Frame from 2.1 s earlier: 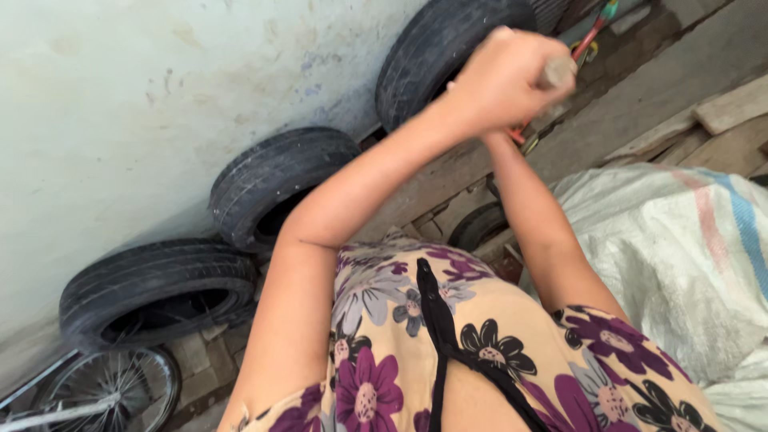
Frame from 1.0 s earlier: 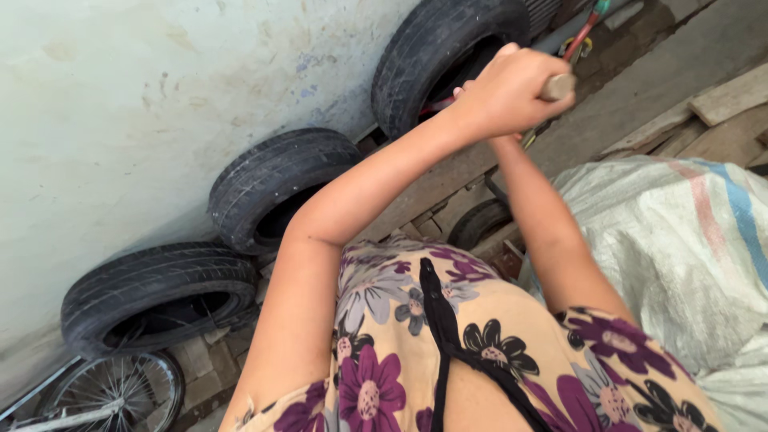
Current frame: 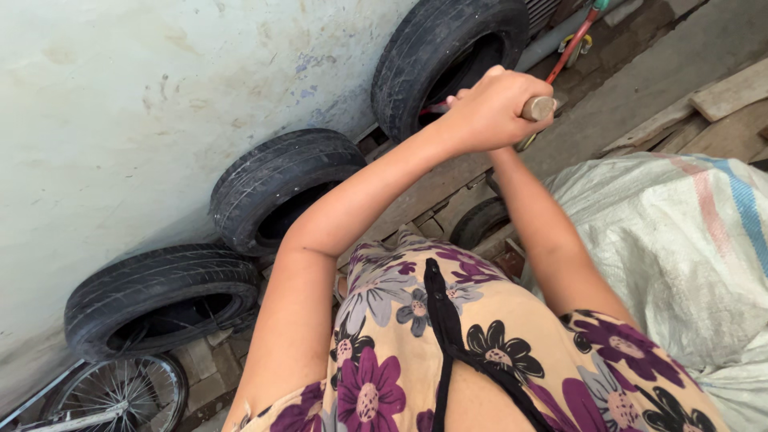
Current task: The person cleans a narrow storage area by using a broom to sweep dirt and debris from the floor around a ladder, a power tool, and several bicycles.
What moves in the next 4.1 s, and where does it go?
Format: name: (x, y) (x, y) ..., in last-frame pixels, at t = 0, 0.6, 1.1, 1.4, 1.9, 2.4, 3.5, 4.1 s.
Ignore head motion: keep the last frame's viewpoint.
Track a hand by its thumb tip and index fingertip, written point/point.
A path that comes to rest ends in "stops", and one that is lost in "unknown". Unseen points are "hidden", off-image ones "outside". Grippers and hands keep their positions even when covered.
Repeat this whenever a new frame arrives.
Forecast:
red-headed broom with wooden handle: (535, 108) (578, 73) (482, 95) (465, 125) (471, 122) (494, 122) (480, 138) (470, 144)
left hand: (549, 114)/(531, 112) (583, 85)/(573, 82) (500, 88)/(476, 99) (490, 127)/(480, 129) (499, 127)/(489, 129) (523, 118)/(498, 124) (501, 139)/(484, 140) (498, 131)/(493, 136)
right hand: (484, 84)/(481, 74) (484, 82)/(490, 69) (448, 90)/(450, 79) (454, 97)/(456, 87) (461, 93)/(463, 84) (476, 91)/(479, 83) (477, 134)/(472, 128) (467, 138)/(477, 130)

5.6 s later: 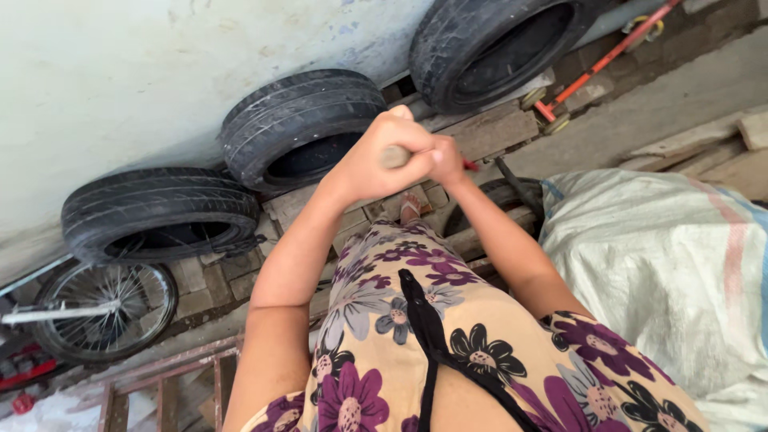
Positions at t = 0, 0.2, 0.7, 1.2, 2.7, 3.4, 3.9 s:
red-headed broom with wooden handle: (406, 156) (467, 157) (353, 195) (326, 203) (239, 363) (162, 415) (159, 431)
left hand: (433, 158)/(405, 164) (438, 183)/(430, 187) (348, 209)/(335, 213) (293, 219)/(298, 227) outside outside outside
right hand: (415, 156)/(416, 151) (463, 146)/(465, 146) (380, 184)/(379, 174) (344, 190)/(345, 187) (258, 332)/(263, 325) (187, 385)/(196, 371) (189, 390)/(197, 377)

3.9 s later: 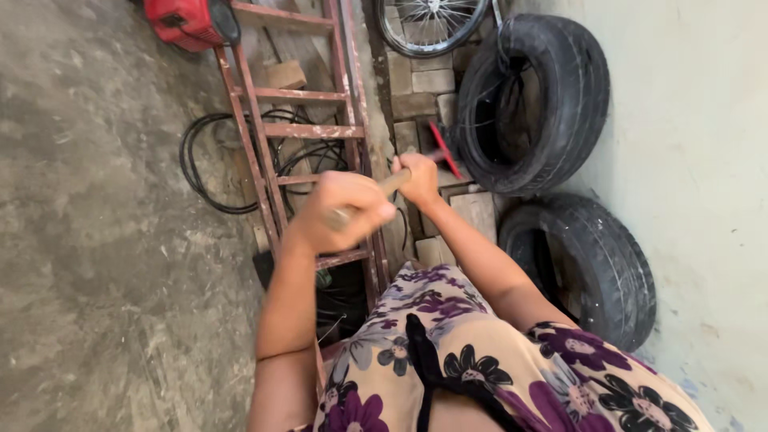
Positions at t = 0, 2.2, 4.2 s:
red-headed broom with wooden handle: (400, 178) (423, 44) (452, 31)
left hand: (385, 210)/(369, 218) outside (480, 10)/(463, 21)
right hand: (393, 163)/(403, 172) (402, 64)/(411, 65) (472, 29)/(450, 48)

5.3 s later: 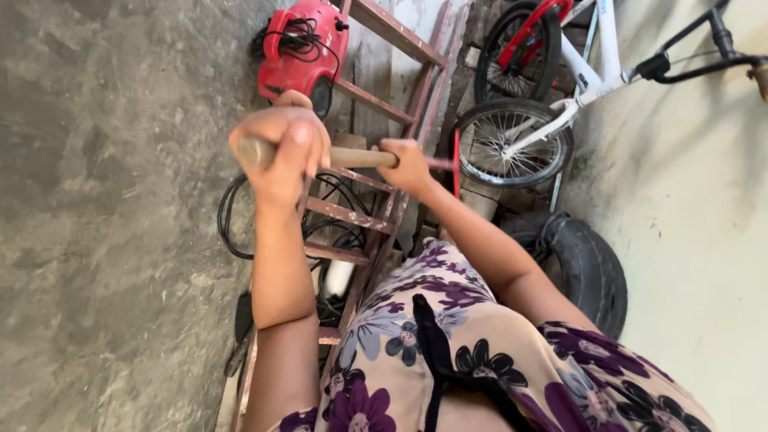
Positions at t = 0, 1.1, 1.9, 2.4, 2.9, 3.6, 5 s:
red-headed broom with wooden handle: (377, 158) outside outside outside outside outside outside
left hand: (313, 123)/(317, 149) outside outside outside outside outside outside
right hand: (379, 160)/(387, 157) outside outside outside outside outside outside

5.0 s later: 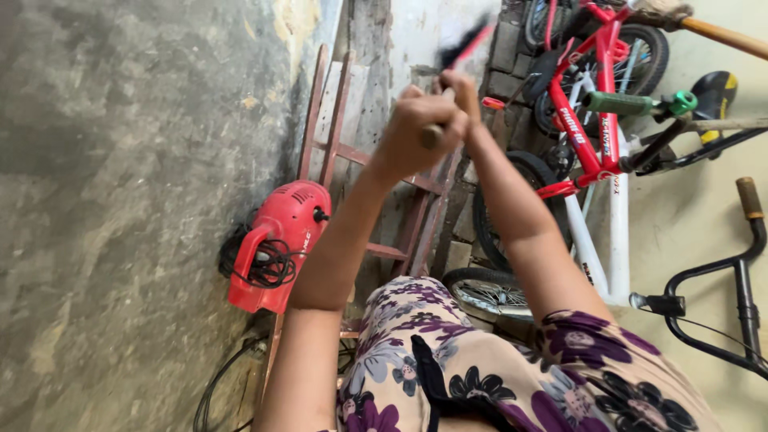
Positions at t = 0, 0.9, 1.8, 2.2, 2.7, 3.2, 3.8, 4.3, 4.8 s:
red-headed broom with wooden handle: (448, 95) (451, 139) (456, 201) (475, 233) (502, 297) (499, 316) (494, 376) outside outside
left hand: (460, 118)/(450, 132) (471, 178)/(457, 185) (489, 277)/(466, 283) (499, 307)/(481, 318) (521, 395)/(506, 400) (545, 417)/(526, 426) outside outside outside
right hand: (437, 90)/(443, 96) (438, 133)/(448, 136) (434, 188)/(446, 194) (447, 210)/(459, 213) (470, 265)/(479, 268) (465, 277)/(479, 279) (460, 311)/(470, 304) (497, 375)/(481, 360) (422, 391)/(426, 379)

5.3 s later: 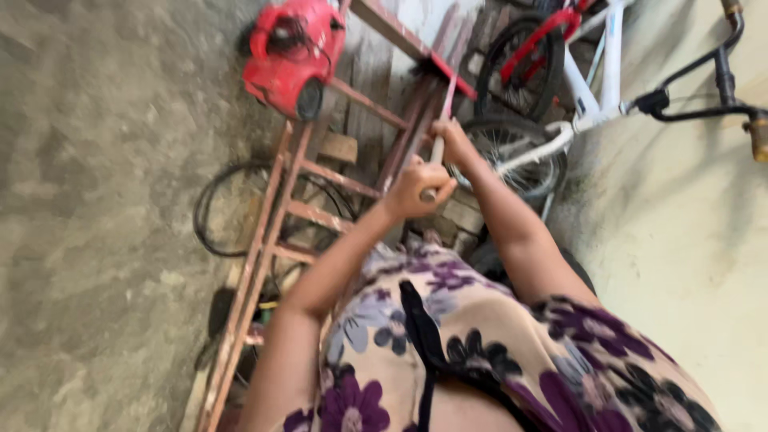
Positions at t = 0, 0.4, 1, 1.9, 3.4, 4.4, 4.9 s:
red-headed broom with wooden handle: (439, 144) (437, 157) (438, 160) (440, 154) (398, 142) (372, 292) (368, 317)
left hand: (460, 180)/(444, 188) (459, 202)/(445, 208) (459, 209)/(445, 218) (470, 196)/(457, 198) (451, 162)/(433, 163) (375, 395)/(353, 402) (374, 427)/outside
right hand: (422, 138)/(433, 140) (421, 155)/(434, 157) (420, 159)/(436, 160) (426, 140)/(433, 145) (395, 147)/(389, 124) (367, 244)/(374, 243) (365, 278)/(376, 277)

